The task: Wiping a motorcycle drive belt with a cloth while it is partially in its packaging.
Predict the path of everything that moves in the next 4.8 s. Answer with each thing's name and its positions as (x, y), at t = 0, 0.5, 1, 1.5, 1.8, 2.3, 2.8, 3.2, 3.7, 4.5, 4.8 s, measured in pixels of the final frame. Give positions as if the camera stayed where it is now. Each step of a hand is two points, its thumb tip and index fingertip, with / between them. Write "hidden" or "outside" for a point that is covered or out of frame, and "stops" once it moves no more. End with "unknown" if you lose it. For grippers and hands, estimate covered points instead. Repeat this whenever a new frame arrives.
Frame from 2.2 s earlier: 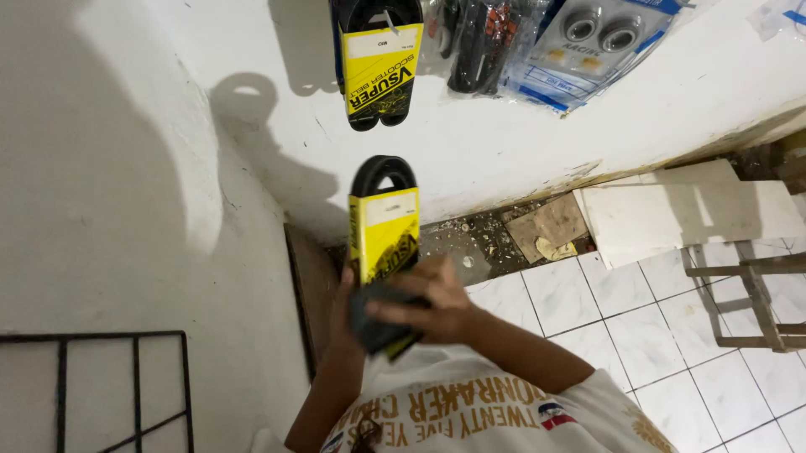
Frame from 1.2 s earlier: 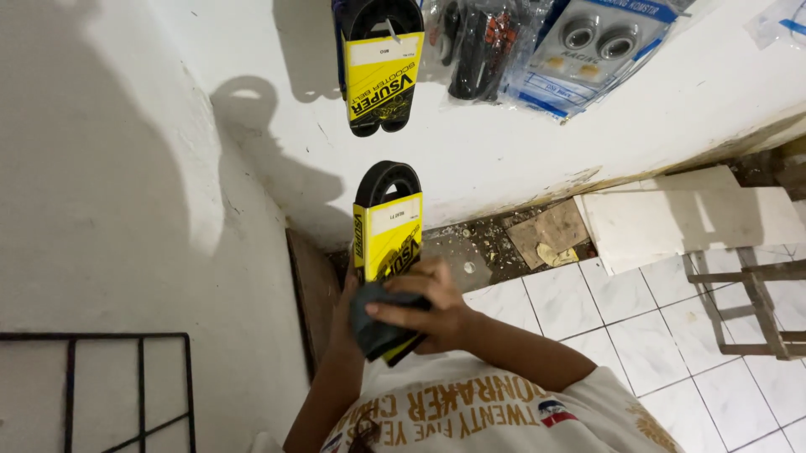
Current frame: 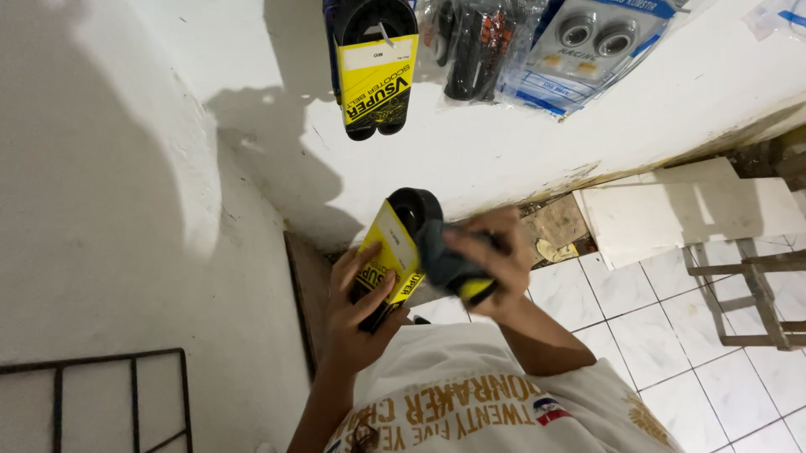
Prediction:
black drive belt in yellow sleeve: (393, 258) (418, 283) (394, 262) (423, 293) (432, 299) (392, 256) (402, 256) (366, 266) (390, 264) (402, 287) (412, 301)
gray and yellow cloth: (453, 262) (486, 227) (452, 279) (468, 224) (423, 233) (449, 251) (412, 300) (393, 362) (410, 310) (456, 286) (477, 260)
left hand: (406, 308)/(396, 274) (419, 336)/(417, 305) (408, 316)/(397, 282) (420, 353)/(418, 315) (425, 361)/(425, 323) (399, 305)/(390, 269) (377, 295)/(387, 263) (344, 275)/(355, 246) (372, 277)/(377, 242) (403, 300)/(375, 251) (412, 314)/(393, 256)
right hand: (442, 291)/(447, 237) (497, 216)/(464, 197) (453, 303)/(449, 252) (482, 220)/(472, 206) (447, 234)/(433, 233) (461, 265)/(451, 226) (395, 295)/(404, 281) (393, 383)/(380, 354) (418, 341)/(413, 289) (449, 306)/(457, 275) (498, 272)/(476, 229)

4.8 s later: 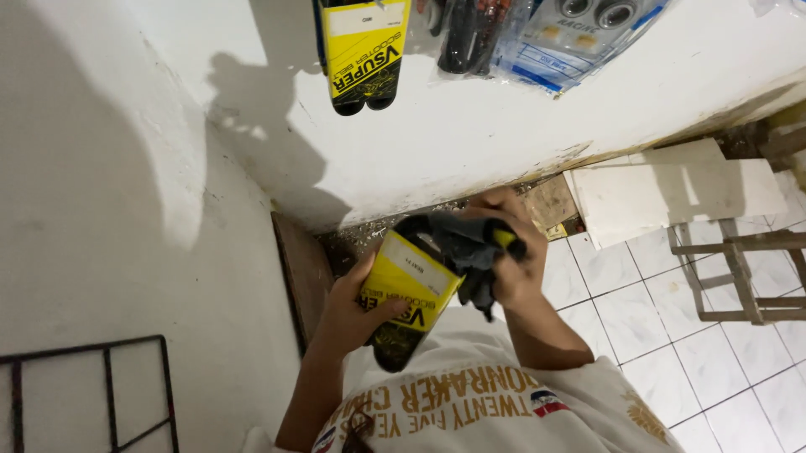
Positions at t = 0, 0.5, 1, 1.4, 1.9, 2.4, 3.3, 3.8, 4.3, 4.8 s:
black drive belt in yellow sleeve: (405, 289) (434, 331) (415, 282) (388, 242) (337, 184) (341, 211) (327, 237) (341, 230) (339, 231) (349, 229)
gray and yellow cloth: (475, 249) (454, 249) (468, 215) (465, 232) (403, 299) (441, 227) (412, 271) (412, 248) (410, 252) (404, 255)
left hand: (405, 303)/(386, 242) (420, 344)/(419, 275) (410, 294)/(399, 245) (381, 248)/(365, 219) (326, 199)/(323, 182) (354, 241)/(348, 214) (287, 293)/(333, 187) (282, 272)/(336, 204) (268, 271)/(348, 201) (289, 265)/(347, 216)
right hand: (498, 263)/(474, 216) (465, 243)/(451, 228) (484, 220)/(452, 203) (469, 243)/(469, 206) (396, 299)/(402, 287) (459, 242)/(477, 195) (406, 285)/(419, 243) (417, 280)/(424, 230) (409, 278)/(419, 227) (405, 280)/(414, 228)

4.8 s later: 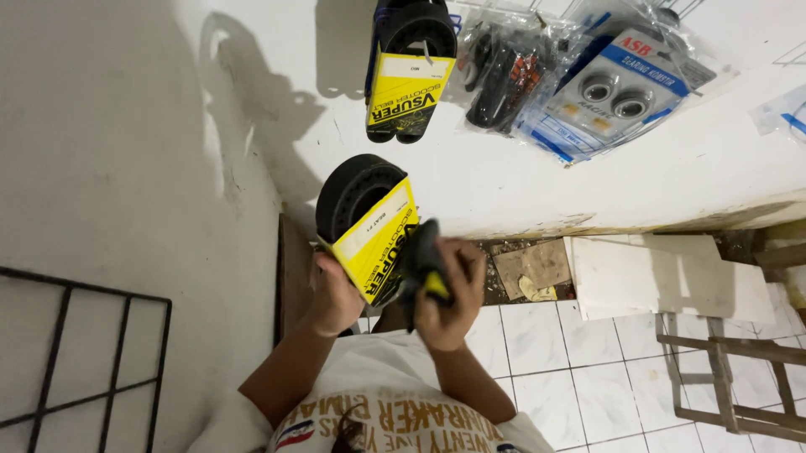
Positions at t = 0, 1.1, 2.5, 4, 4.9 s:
black drive belt in yellow sleeve: (374, 235) (390, 237) (403, 245) (415, 271) (408, 260)
gray and yellow cloth: (424, 267) (392, 302) (376, 311) (445, 253) (466, 248)
left hand: (316, 257)/(373, 224) (372, 284)/(370, 238) (358, 246)/(400, 243) (401, 267)/(427, 261) (373, 250)/(410, 244)
right hand: (423, 288)/(437, 245) (393, 321)/(394, 281) (370, 323)/(366, 300) (406, 281)/(430, 253) (455, 264)/(472, 230)

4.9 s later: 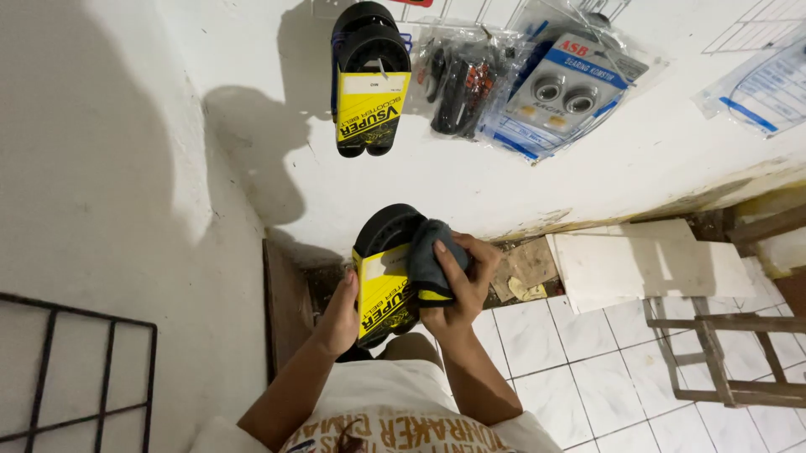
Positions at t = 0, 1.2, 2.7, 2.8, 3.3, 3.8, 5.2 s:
black drive belt in yellow sleeve: (388, 279) (385, 280) (367, 275) (366, 273) (356, 264) stops
gray and yellow cloth: (435, 260) (420, 255) (390, 257) (392, 254) (376, 242) stops
left hand: (352, 272)/(388, 263) (354, 268)/(391, 262) (341, 269)/(369, 256) (362, 285)/(361, 254) (331, 259)/(359, 246) (334, 265)/(352, 248) (337, 268)/(354, 252)
right hand: (426, 277)/(438, 243) (410, 281)/(419, 238) (387, 273)/(384, 235) (390, 272)/(387, 232) (377, 260)/(370, 225) (370, 257)/(364, 223) (373, 263)/(364, 223)

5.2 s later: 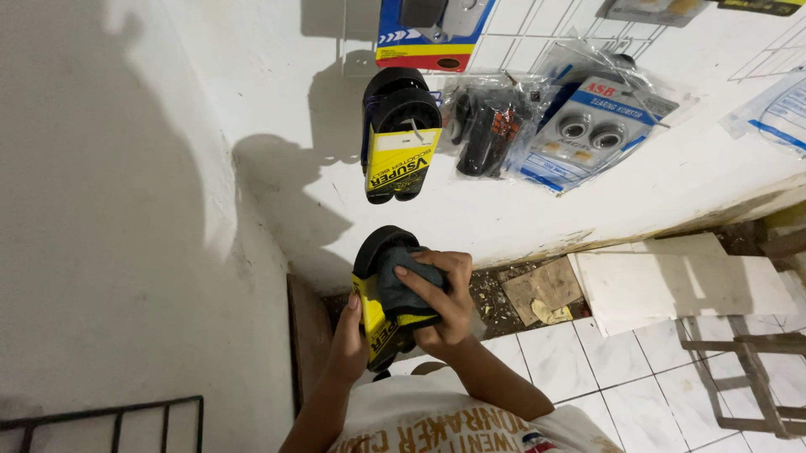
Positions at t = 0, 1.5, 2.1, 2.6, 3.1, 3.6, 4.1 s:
black drive belt in yellow sleeve: (383, 302) (398, 312) (397, 296) (397, 296) (400, 306) (403, 309) (399, 302)
gray and yellow cloth: (408, 286) (434, 269) (402, 324) (388, 348) (419, 307) (449, 276) (440, 276)
left hand: (365, 307)/(380, 289) (381, 315)/(403, 303) (380, 328)/(391, 307) (372, 314)/(387, 312) (371, 315)/(402, 299) (375, 317)/(403, 300) (367, 309)/(400, 294)
right hand: (411, 310)/(400, 268) (408, 294)/(428, 255) (385, 330)/(410, 295) (388, 337)/(396, 323) (398, 320)/(417, 290) (426, 292)/(447, 261) (434, 304)/(444, 257)

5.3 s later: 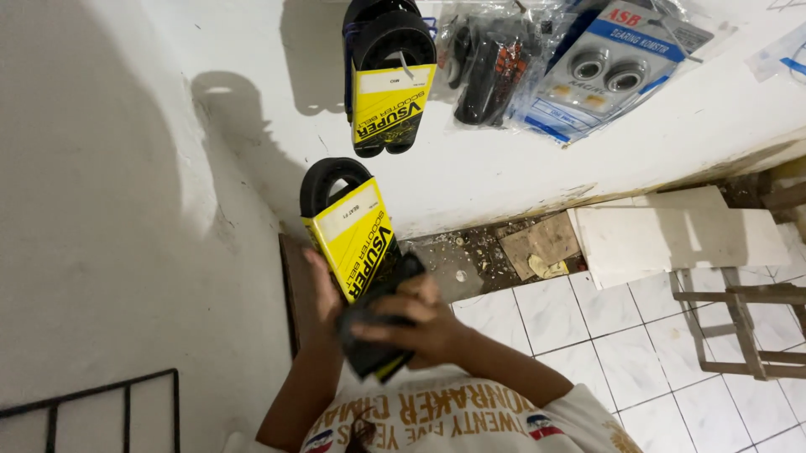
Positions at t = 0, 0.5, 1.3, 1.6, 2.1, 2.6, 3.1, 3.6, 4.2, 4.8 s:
black drive belt in yellow sleeve: (354, 239) (327, 236) (326, 233) (330, 235) (327, 237) (337, 238) (354, 247) (365, 247) (382, 258) (395, 262)
gray and yellow cloth: (377, 323) (372, 326) (412, 272) (404, 295) (398, 306) (426, 270) (423, 252) (420, 263) (434, 247) (430, 265)
left hand: (304, 252)/(370, 233) (272, 255)/(308, 215) (269, 258)/(312, 205) (272, 266)/(310, 210) (272, 264)/(320, 204) (291, 275)/(321, 222) (308, 275)/(347, 236) (318, 277)/(360, 245) (339, 277)/(384, 244) (358, 277)/(401, 257)
right hand: (382, 346)/(358, 332) (376, 347)/(360, 328) (391, 288)/(395, 261) (388, 312)/(389, 292) (377, 322)/(378, 303) (415, 281)/(418, 250) (414, 271)/(417, 236) (406, 281)/(411, 255) (430, 269)/(436, 225) (410, 284)/(419, 262)

